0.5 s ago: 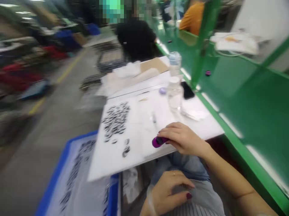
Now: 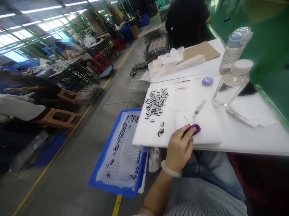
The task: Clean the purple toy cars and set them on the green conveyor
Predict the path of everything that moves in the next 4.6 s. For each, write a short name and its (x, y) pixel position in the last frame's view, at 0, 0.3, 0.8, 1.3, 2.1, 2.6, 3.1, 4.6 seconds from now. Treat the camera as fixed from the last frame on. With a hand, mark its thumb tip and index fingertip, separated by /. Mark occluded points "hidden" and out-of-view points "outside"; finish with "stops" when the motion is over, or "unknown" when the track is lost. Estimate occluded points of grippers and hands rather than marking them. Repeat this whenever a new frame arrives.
purple toy car: (193, 130) (196, 138) (197, 139) (198, 136) (198, 136) (200, 137) (200, 137) (199, 135)
clear plastic syringe: (199, 109) (199, 109) (231, 100) (228, 117) (238, 132) (236, 140) (244, 115) (213, 109)
thin metal needle: (186, 119) (186, 119) (186, 119) (186, 119) (186, 119) (186, 119) (186, 119) (196, 123)
left hand: (190, 138)/(197, 127) (202, 146)/(198, 132) (201, 145)/(201, 131) (202, 141)/(198, 127) (202, 140)/(199, 128) (204, 140)/(199, 128) (204, 141)/(199, 128) (204, 141)/(192, 136)

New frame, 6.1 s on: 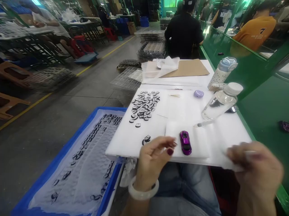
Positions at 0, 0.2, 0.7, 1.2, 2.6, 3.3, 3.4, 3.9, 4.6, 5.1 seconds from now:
white wiping cloth: hidden (215, 160) (191, 160) (201, 157) (190, 152) (234, 94) (234, 93) (245, 119) (253, 117) (223, 170)
clear bottle with white cap: (220, 103) (220, 103) (220, 103) (220, 103) (220, 103) (220, 104) (219, 104) (265, 100) (219, 103) (219, 103)
small black-edged toy car window: hidden (180, 154) (177, 160) (181, 158) (181, 157) (179, 155) (179, 156) (179, 157) (187, 162) (212, 165)
left hand: (170, 144)/(170, 138) (180, 153)/(186, 152) (181, 158)/(184, 153) (181, 157)/(183, 152) (186, 157)/(185, 151) (177, 152)/(179, 151) (177, 152)/(179, 151) (176, 153)/(176, 150) (190, 164)/(189, 158) (212, 166)/(215, 161)

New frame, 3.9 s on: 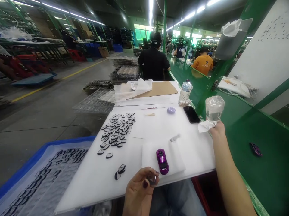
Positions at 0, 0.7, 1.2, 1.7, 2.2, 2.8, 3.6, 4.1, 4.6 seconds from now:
white wiping cloth: (206, 126) (200, 126) (188, 177) (170, 176) (171, 188) (175, 180) (175, 162) (174, 160) (177, 164)
clear bottle with white cap: (214, 110) (183, 117) stops
small black-edged toy car window: (153, 179) (160, 181) (181, 176) (161, 183) (161, 182) (163, 178) (163, 165) stops
left hand: (148, 176)/(151, 172) (161, 183)/(162, 176) (180, 177)/(183, 171) (163, 183)/(165, 175) (162, 181)/(166, 175) (163, 177)/(165, 171) (164, 167)/(163, 159) (160, 167)/(161, 156) (163, 171)/(162, 159)
right hand: (219, 108)/(214, 108) (200, 116)/(201, 122) (194, 158)/(188, 162) (171, 182)/(169, 182) (173, 186)/(170, 189) (176, 177)/(176, 182) (169, 161)/(170, 162) (169, 161)/(170, 163) (176, 159)/(176, 162)

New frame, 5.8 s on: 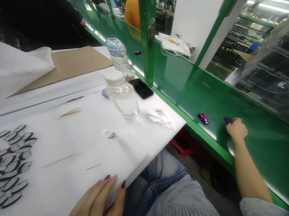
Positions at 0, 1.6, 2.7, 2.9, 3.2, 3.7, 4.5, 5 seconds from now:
purple toy car: (204, 118) (146, 151) (144, 153) (143, 153) (143, 154) (142, 154) (142, 161) (135, 159)
clear plastic syringe: (109, 134) (172, 122) (161, 131) (162, 135) (164, 148) (159, 156) (119, 126) (119, 126)
thin metal needle: (93, 167) (93, 167) (93, 167) (93, 167) (93, 167) (93, 167) (83, 173) (129, 157)
right hand: (230, 118)/(232, 118) (136, 143)/(141, 160) (141, 138)/(141, 160) (145, 143)/(141, 162) (133, 174)/(145, 170) (123, 175)/(141, 178) (88, 172)/(79, 181) (134, 156)/(120, 158)

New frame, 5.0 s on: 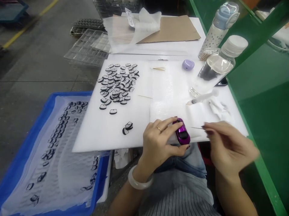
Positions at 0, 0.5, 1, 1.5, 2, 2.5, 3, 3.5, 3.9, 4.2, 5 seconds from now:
purple toy car: (182, 131) (182, 132) (180, 127) stops
thin metal needle: (197, 128) (188, 122) (178, 117) (170, 112) stops
white wiping cloth: (219, 109) (219, 109) (219, 109) (218, 127) (217, 153) (189, 182) (202, 161) (197, 158) (191, 158) (188, 154) (204, 134)
small black-edged toy car window: hidden hidden hidden (123, 130) (144, 140) (187, 161) (181, 161) (183, 155) (180, 153) (180, 150) (183, 133)
left hand: (187, 139)/(182, 124) (186, 140)/(181, 125) (182, 138)/(183, 123) (123, 130)/(124, 126) (153, 147)/(163, 147) (189, 169)/(192, 151) (177, 161)/(182, 150) (182, 156)/(182, 147) (182, 153)/(182, 145) (183, 150)/(181, 143) (182, 134)/(184, 128)

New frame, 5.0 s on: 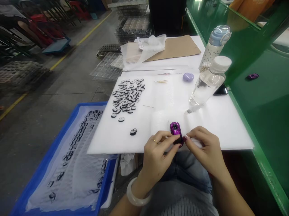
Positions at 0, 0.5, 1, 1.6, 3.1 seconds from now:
white wiping cloth: (195, 142) (194, 140) (191, 139) (195, 141) (209, 124)
left hand: (177, 142)/(180, 136) (173, 138)/(178, 129) (173, 137)/(176, 129) (175, 145)/(177, 130) (161, 143)/(166, 138)
right hand: (186, 137)/(185, 140) (184, 137)/(186, 140) (184, 139)/(185, 140) (188, 140)/(187, 139) (172, 138)/(179, 126)

